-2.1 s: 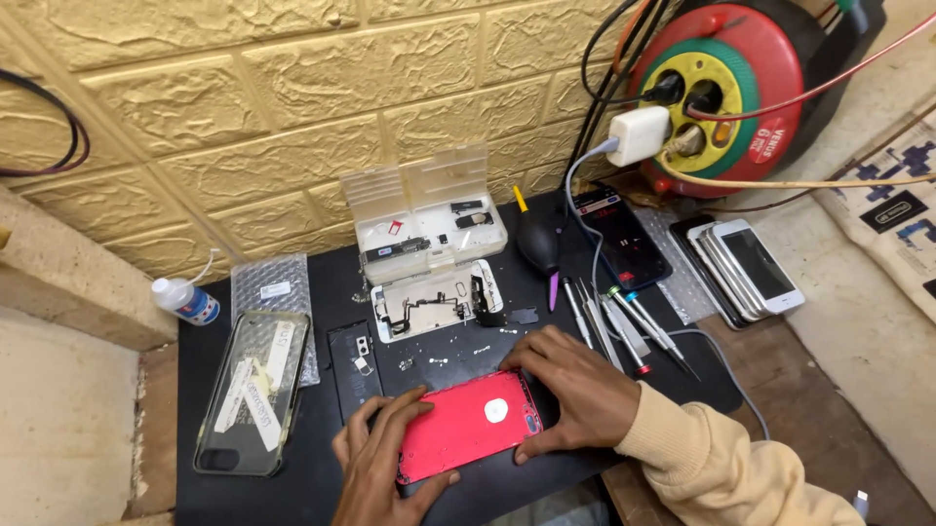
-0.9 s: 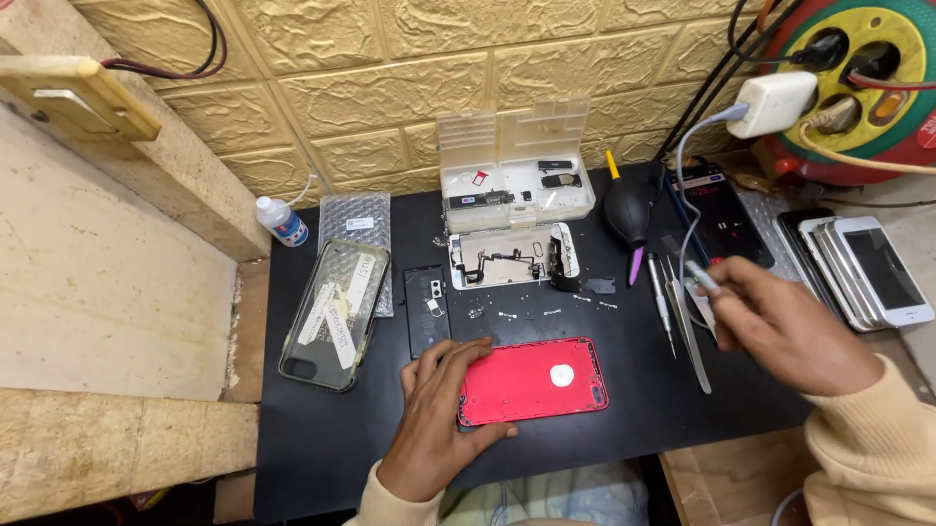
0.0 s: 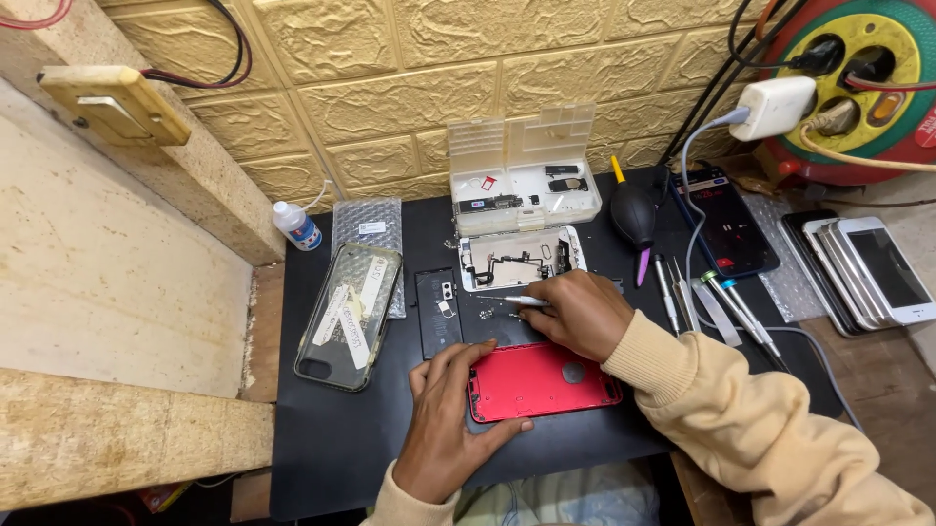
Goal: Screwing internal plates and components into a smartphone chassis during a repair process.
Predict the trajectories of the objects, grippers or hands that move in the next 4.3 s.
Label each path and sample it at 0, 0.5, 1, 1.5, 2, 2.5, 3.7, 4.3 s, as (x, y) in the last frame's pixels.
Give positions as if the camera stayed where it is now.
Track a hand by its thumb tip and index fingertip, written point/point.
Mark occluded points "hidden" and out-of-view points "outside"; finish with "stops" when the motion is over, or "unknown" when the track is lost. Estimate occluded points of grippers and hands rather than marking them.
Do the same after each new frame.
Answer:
silver precision screwdriver with red cap: (529, 301) (520, 308) (526, 353) (518, 352) (540, 333) (536, 338) (526, 348) (519, 346)
left hand: (535, 426)/(495, 349) (534, 426)/(492, 348) (533, 425)/(493, 351) (535, 428)/(484, 344) (535, 428)/(488, 348) (535, 422)/(507, 360) (531, 403)/(506, 357) (498, 368)/(497, 365)
right hand: (528, 313)/(531, 310) (528, 319)/(531, 309) (527, 359)/(527, 346) (523, 360)/(528, 348) (539, 344)/(530, 335) (535, 350)/(528, 341) (530, 356)/(525, 345) (521, 355)/(525, 345)

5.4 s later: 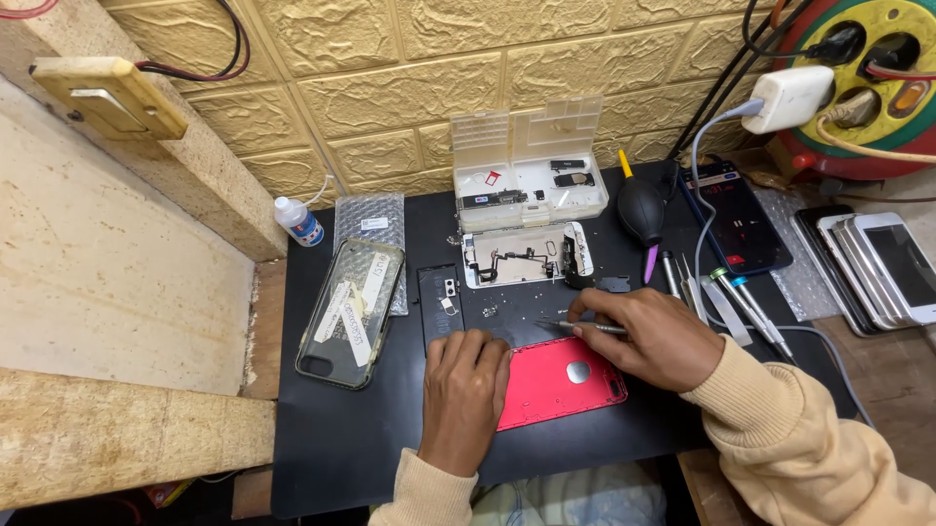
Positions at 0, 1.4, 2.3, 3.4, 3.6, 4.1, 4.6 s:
red phone chassis: (550, 383) (551, 384) (552, 384) (551, 384) (550, 384) (542, 403) (548, 410)
silver precision screwdriver with red cap: (592, 327) (584, 325) (585, 326) (585, 326) (586, 326) (595, 385) (575, 419)
left hand: (505, 350)/(504, 352) (504, 356)/(503, 359) (505, 356)/(505, 359) (505, 357)/(504, 360) (505, 357)/(504, 360) (499, 381)/(499, 386) (498, 387)/(499, 396)
right hand: (577, 330)/(576, 319) (569, 329)/(566, 322) (575, 325)/(572, 322) (576, 325)/(573, 323) (576, 325)/(574, 323) (580, 387)/(578, 379) (571, 425)/(569, 412)

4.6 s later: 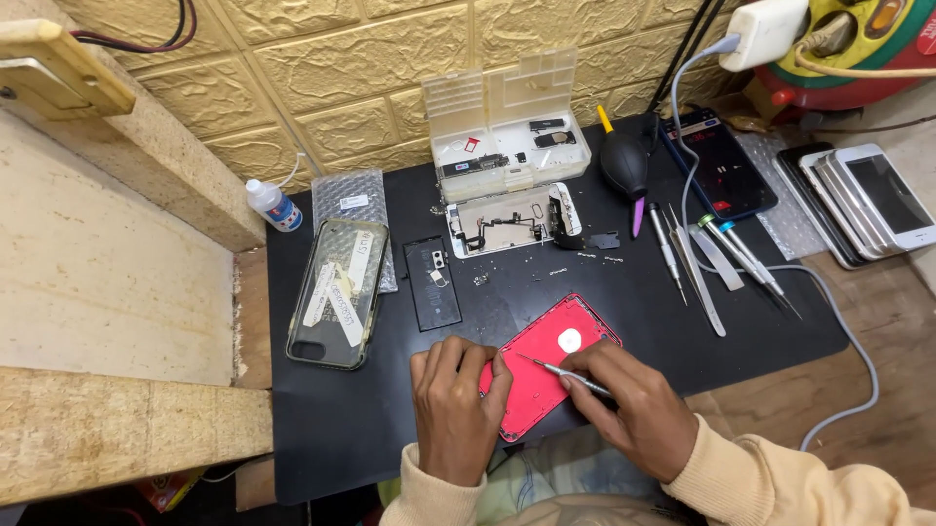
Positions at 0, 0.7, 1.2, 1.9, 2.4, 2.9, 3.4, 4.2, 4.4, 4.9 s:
silver precision screwdriver with red cap: (572, 377) (568, 376) (575, 373) (586, 375) (582, 344) (549, 296) (543, 308) (532, 329) (527, 332) (522, 340)
right hand: (568, 383)/(565, 371) (564, 381)/(563, 371) (570, 377)/(568, 367) (572, 370)/(572, 363) (572, 337)/(565, 332) (564, 304)/(541, 286) (562, 300)/(521, 284) (524, 343)/(520, 328) (519, 341)/(510, 334) (517, 344)/(513, 340)

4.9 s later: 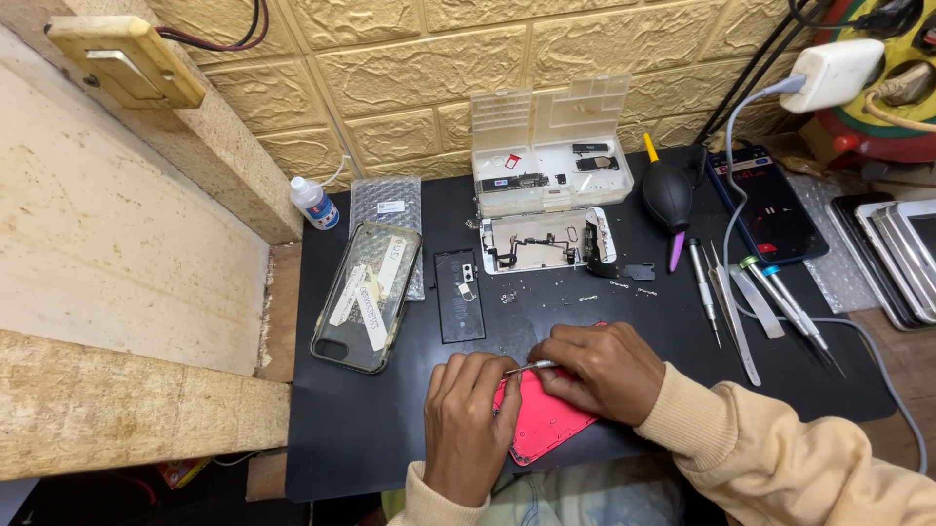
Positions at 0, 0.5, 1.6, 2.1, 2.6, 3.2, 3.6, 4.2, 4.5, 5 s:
red phone chassis: (550, 402) (549, 403) (553, 405) (557, 404) (556, 405) (574, 396) (576, 393) (562, 371) (564, 371) (571, 384)
silver precision screwdriver with red cap: (547, 364) (549, 361) (545, 369) (550, 362) (546, 374) (625, 308) (619, 327) (614, 322) (616, 322) (625, 317)
left hand: (515, 373)/(515, 374) (515, 373)/(513, 366) (518, 378)/(509, 363) (520, 372)/(513, 371) (522, 377)/(513, 369) (523, 368)/(520, 377) (528, 367)/(526, 371) (514, 353)/(514, 354) (519, 355)/(517, 356) (525, 359)/(523, 362)
right hand: (542, 367)/(538, 362) (549, 371)/(542, 366) (535, 376)/(543, 369) (547, 371)/(537, 364) (539, 369)/(544, 360) (625, 313)/(606, 316) (607, 332)/(607, 323) (594, 323)/(592, 319) (596, 321)/(591, 317) (610, 318)/(594, 309)

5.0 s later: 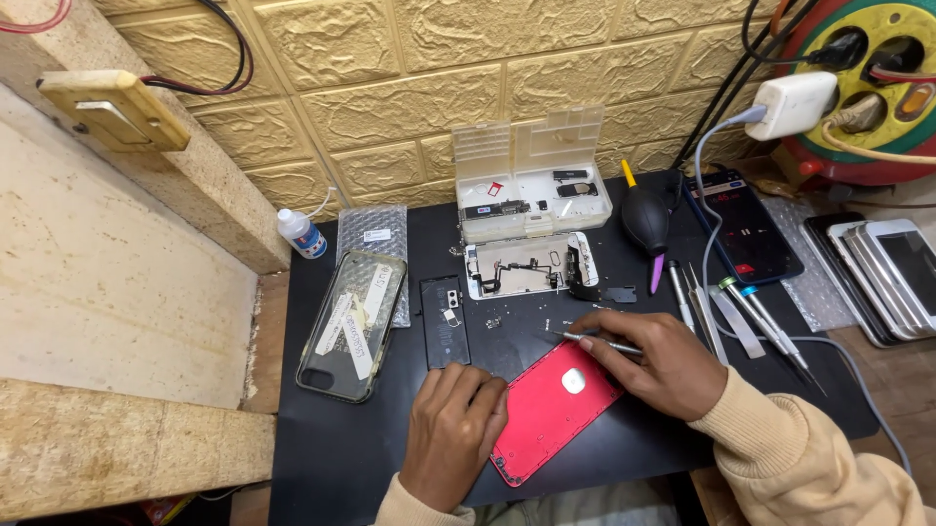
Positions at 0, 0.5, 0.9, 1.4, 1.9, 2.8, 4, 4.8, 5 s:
silver precision screwdriver with red cap: (603, 342) (589, 345) (589, 345) (593, 346) (592, 349) (585, 343) (566, 340) (577, 338) (578, 338)
right hand: (587, 343)/(573, 334) (577, 346)/(559, 335) (579, 347)/(561, 337) (578, 348)/(562, 338) (578, 353)/(559, 342) (579, 345)/(564, 336) (581, 345)/(546, 328) (588, 345)/(553, 332) (587, 344)/(553, 334)

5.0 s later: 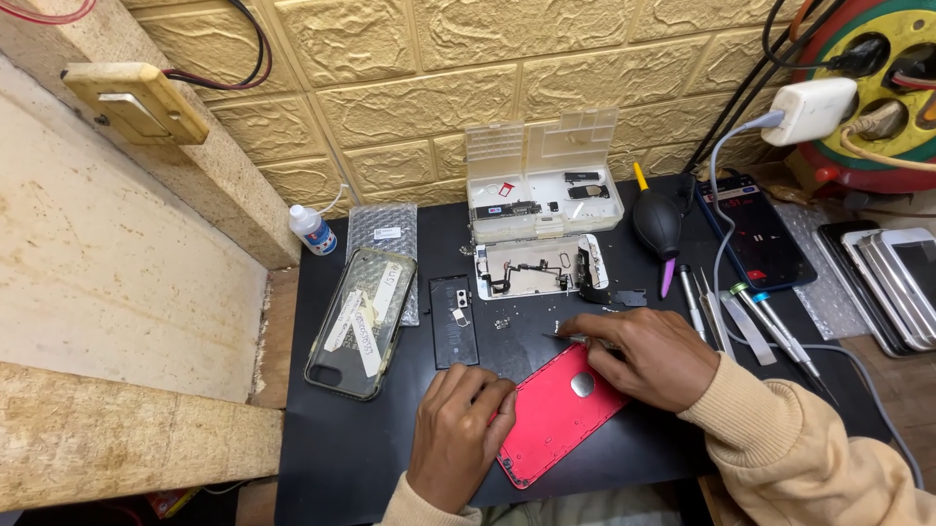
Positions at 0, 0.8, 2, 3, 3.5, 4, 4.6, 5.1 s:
silver precision screwdriver with red cap: (588, 340) (594, 345) (574, 416) (572, 417) (568, 416) (559, 415) stops
right hand: (597, 347)/(563, 336) (598, 350)/(562, 337) (578, 423)/(560, 403) (575, 420)/(558, 403) (573, 423)/(558, 404) (568, 427)/(557, 408) (567, 430)/(555, 406) (557, 432)/(553, 411)

